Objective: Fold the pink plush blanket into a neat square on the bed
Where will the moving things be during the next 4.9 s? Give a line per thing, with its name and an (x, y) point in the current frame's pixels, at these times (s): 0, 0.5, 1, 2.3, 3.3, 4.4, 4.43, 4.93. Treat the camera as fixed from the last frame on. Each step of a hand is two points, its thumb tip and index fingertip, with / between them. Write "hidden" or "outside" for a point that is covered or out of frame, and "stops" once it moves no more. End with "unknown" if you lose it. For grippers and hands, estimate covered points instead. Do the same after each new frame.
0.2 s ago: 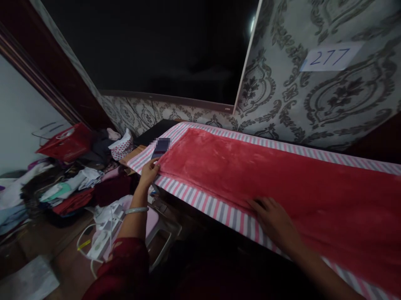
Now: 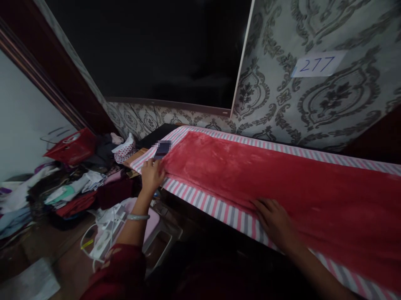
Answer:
pinkish-red plush blanket: (294, 192) (307, 195) (313, 196) (301, 189) (298, 186) (304, 188) (304, 188) (302, 182)
left hand: (166, 169)/(165, 161) (179, 177)/(182, 177) (214, 172)/(216, 159) (238, 191)/(234, 173) (238, 192)/(232, 172) (254, 184)/(256, 170) (257, 185)/(259, 170) (263, 195)/(262, 174)
right hand: (259, 209)/(249, 200) (266, 213)/(258, 208) (265, 212)/(257, 205) (251, 182)/(250, 177) (240, 178)/(235, 175) (298, 208)/(288, 201) (297, 208)/(287, 202) (279, 189)/(275, 191)

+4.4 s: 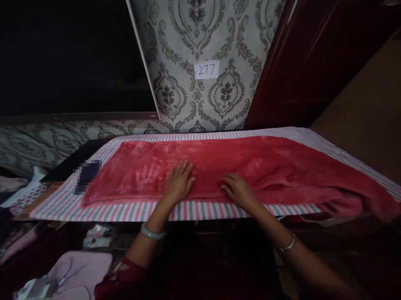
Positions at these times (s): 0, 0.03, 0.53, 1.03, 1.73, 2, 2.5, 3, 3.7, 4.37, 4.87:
pinkish-red plush blanket: (222, 167) (223, 167) (222, 163) (212, 166) (218, 161) (221, 160) (229, 158) (205, 156) (200, 157) (190, 167) (185, 167)
left hand: (192, 178)/(191, 165) (194, 178)/(193, 164) (202, 183)/(198, 166) (200, 181)/(197, 165) (226, 162)/(227, 152) (232, 169)/(235, 159) (218, 145)/(225, 145) unknown
right hand: (223, 184)/(217, 181) (223, 184)/(217, 182) (211, 174)/(209, 177) (255, 188)/(252, 196) (381, 192)/(392, 191) unknown

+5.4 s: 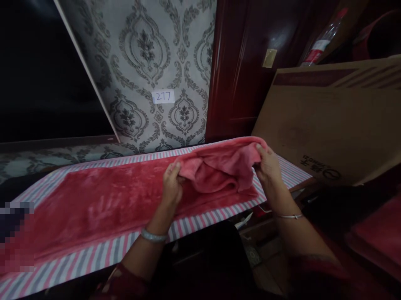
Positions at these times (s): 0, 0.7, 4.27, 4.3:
pinkish-red plush blanket: (154, 192) (147, 193) (208, 166) (208, 165)
left hand: (182, 167)/(182, 172) (197, 193)/(196, 194) (259, 188)/(261, 190) (259, 188)/(261, 190)
right hand: (251, 149)/(248, 151) (205, 192)/(194, 185) (307, 168)/(308, 166) (307, 168)/(308, 166)

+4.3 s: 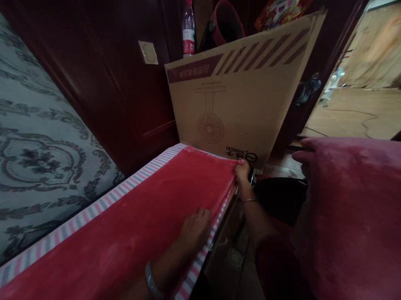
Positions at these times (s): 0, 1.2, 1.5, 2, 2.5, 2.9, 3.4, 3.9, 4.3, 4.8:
pinkish-red plush blanket: (125, 233) (105, 260) (92, 282) outside outside (79, 295) (113, 250) (134, 241) (137, 238) (130, 252)
left hand: (205, 222)/(208, 221) (190, 252)/(190, 251) (190, 251)/(192, 252) (161, 294)/(164, 293) (148, 263)/(155, 243) (167, 272)/(172, 241) (168, 232)/(169, 209) (175, 242)/(174, 213) (176, 241)/(173, 213) (140, 219)/(144, 203)
right hand: (236, 161)/(236, 159) (239, 168)/(239, 159) (239, 168)/(240, 160) (241, 168)/(242, 160) (226, 170)/(230, 157) (211, 182)/(212, 174) (191, 149)/(194, 147) (189, 150)/(191, 151) (191, 149)/(190, 147) (191, 149)/(196, 152)

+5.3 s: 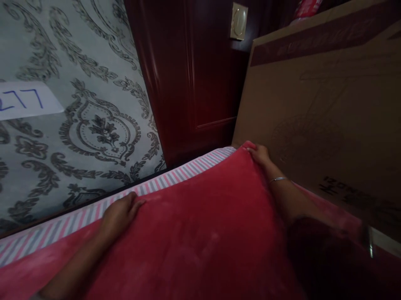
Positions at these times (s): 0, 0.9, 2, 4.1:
pinkish-red plush blanket: (169, 246) (170, 232) (148, 247) (97, 288)
left hand: (141, 198)/(137, 204) (145, 193)/(141, 200) (226, 298)/(224, 273) outside
right hand: (246, 149)/(247, 149) (275, 166)/(278, 175) (325, 203)/(326, 204) (316, 203)/(320, 196)

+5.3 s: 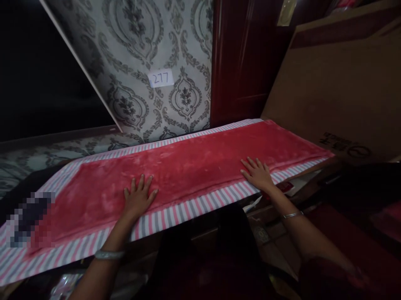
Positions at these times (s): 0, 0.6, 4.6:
pinkish-red plush blanket: (182, 171) (184, 172) (199, 170)
left hand: (154, 190)/(150, 178) (202, 187)/(204, 187) (47, 239)/(39, 248)
right hand: (241, 171)/(240, 161) (218, 183)/(211, 180) (210, 197)/(199, 193)

